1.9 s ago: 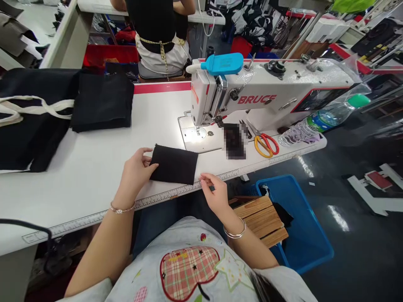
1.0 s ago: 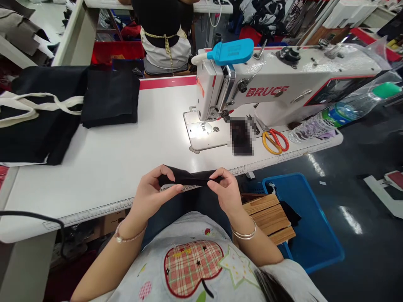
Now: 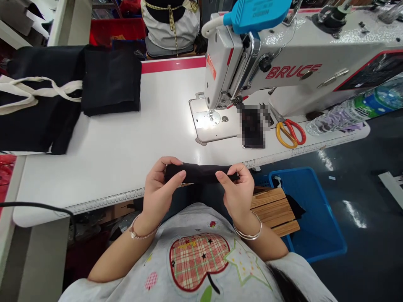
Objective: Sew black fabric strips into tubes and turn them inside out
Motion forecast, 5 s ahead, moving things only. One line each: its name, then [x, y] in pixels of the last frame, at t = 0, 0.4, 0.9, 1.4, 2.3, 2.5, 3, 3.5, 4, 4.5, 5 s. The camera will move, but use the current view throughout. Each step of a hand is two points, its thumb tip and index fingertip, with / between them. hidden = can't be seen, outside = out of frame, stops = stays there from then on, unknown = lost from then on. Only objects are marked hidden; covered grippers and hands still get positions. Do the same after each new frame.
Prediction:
black fabric tube: [200, 174] [201, 174] [200, 175] [194, 174] [194, 168] [195, 167] [193, 164] [196, 160] [193, 158] [190, 153] [196, 151]
left hand: [185, 170]/[178, 164] [180, 173]/[176, 168] [199, 180]/[194, 172] [192, 175]/[185, 163] [194, 173]/[184, 163] [194, 172]/[184, 163] [195, 167]/[181, 160] [198, 165]/[184, 157] [193, 166]/[187, 157] [186, 164]/[188, 154] [195, 172]/[195, 154]
right hand: [214, 170]/[227, 177] [217, 172]/[229, 181] [206, 182]/[224, 179] [216, 177]/[222, 165] [214, 182]/[235, 176] [217, 178]/[234, 174] [211, 183]/[225, 187] [214, 174]/[232, 174] [206, 170]/[223, 170] [193, 176]/[197, 174] [203, 174]/[194, 163]

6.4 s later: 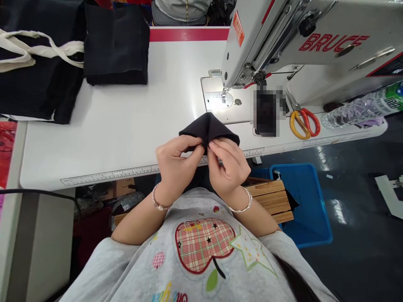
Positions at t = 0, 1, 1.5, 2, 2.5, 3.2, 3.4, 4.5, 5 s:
black fabric tube: [208, 130] [210, 131] [209, 129] [194, 131] [191, 137] [192, 140] [200, 149] [206, 175] [205, 193]
left hand: [198, 145]/[204, 144] [206, 147]/[199, 146] [204, 146]/[203, 129] [195, 134]/[187, 129] [189, 134]/[186, 133] [197, 143]/[194, 132] [202, 155]/[204, 151] [205, 182]/[210, 182] [196, 196]/[201, 193]
right hand: [213, 148]/[206, 146] [211, 150]/[203, 146] [198, 156]/[191, 147] [183, 162]/[179, 151] [182, 170]/[176, 157] [209, 156]/[203, 144] [220, 153]/[213, 145] [215, 166]/[212, 159] [223, 178]/[212, 182]

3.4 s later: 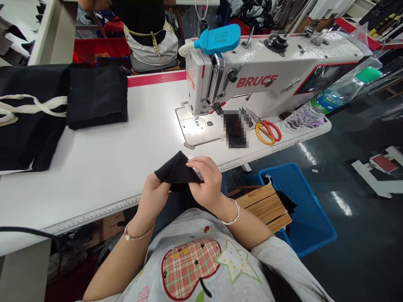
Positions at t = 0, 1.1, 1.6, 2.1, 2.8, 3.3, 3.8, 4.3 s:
black fabric tube: [177, 171] [183, 195] [182, 213] [185, 206] [175, 163] [179, 169] [183, 168] [190, 170]
left hand: [180, 177]/[182, 172] [183, 201]/[188, 201] [173, 217]/[179, 214] unknown
right hand: [195, 172]/[186, 166] [191, 185]/[187, 179] [196, 195]/[191, 200] [195, 174]/[184, 194] [191, 186]/[192, 171] [196, 169]/[197, 160] [197, 161]/[202, 172] [214, 158]/[202, 171]

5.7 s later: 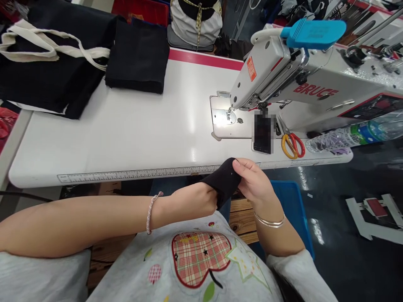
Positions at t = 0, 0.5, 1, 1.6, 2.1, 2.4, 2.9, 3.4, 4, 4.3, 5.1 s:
black fabric tube: [223, 180] [224, 178] [225, 183] [221, 178] [222, 170] [217, 168] [222, 165] [224, 167] [225, 171] [226, 172] [219, 167]
left hand: [206, 199]/[213, 198] [209, 196]/[222, 193] [209, 205]/[213, 206] [214, 192]/[226, 191] [224, 172]/[225, 161] [227, 180]/[224, 162] [224, 175]/[214, 154] [225, 174]/[214, 158] [226, 178]/[223, 168] [227, 178]/[224, 168] [223, 175]/[222, 166]
right hand: [231, 161]/[226, 172] [233, 166]/[227, 172] [240, 175]/[232, 169] [239, 173]/[225, 165] [237, 168]/[233, 171] [228, 171]/[230, 176] [233, 170]/[230, 173] [228, 174]/[228, 174] [225, 177]/[229, 182] [229, 180]/[231, 184] [229, 173]/[230, 178]

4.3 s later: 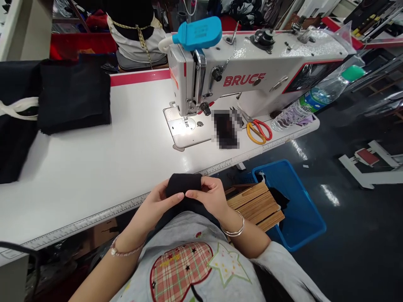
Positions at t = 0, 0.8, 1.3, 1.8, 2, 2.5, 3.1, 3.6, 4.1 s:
black fabric tube: [184, 185] [179, 182] [173, 180] [162, 176] [161, 175] [162, 172] [148, 167] [147, 164] [153, 163]
left hand: [185, 192]/[187, 180] [183, 189]/[185, 178] [177, 184]/[177, 172] [157, 173]/[164, 163] [154, 168]/[161, 162] [148, 168]/[157, 157] [145, 168]/[146, 165] [148, 169]/[148, 167] [153, 166]/[154, 164]
right hand: [184, 194]/[193, 195] [186, 185]/[194, 188] [183, 177]/[188, 184] [177, 179]/[177, 176] [177, 171]/[180, 174] [171, 164]/[182, 171] [158, 190]/[150, 172] [161, 182]/[152, 165] [169, 170]/[156, 161]

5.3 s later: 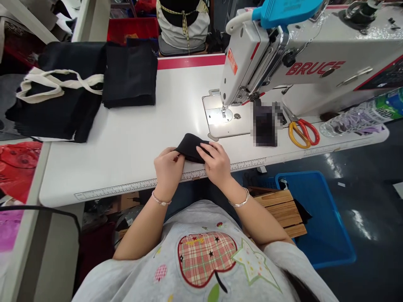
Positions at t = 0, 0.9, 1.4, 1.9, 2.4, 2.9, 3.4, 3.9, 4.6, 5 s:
left hand: [182, 153]/[184, 160] [183, 155]/[192, 158] [188, 161]/[194, 158] [187, 161]/[195, 157] [188, 166]/[196, 158] [185, 170]/[198, 157] [190, 170]/[197, 160] [188, 158]/[198, 146] [190, 162]/[199, 147] [177, 170]/[188, 154]
right hand: [208, 155]/[195, 147] [206, 156]/[195, 151] [207, 158]/[200, 154] [209, 160]/[200, 154] [211, 163]/[201, 156] [205, 168]/[204, 156] [200, 157]/[195, 148] [200, 158]/[193, 148] [202, 159]/[200, 143] [201, 157]/[199, 142]

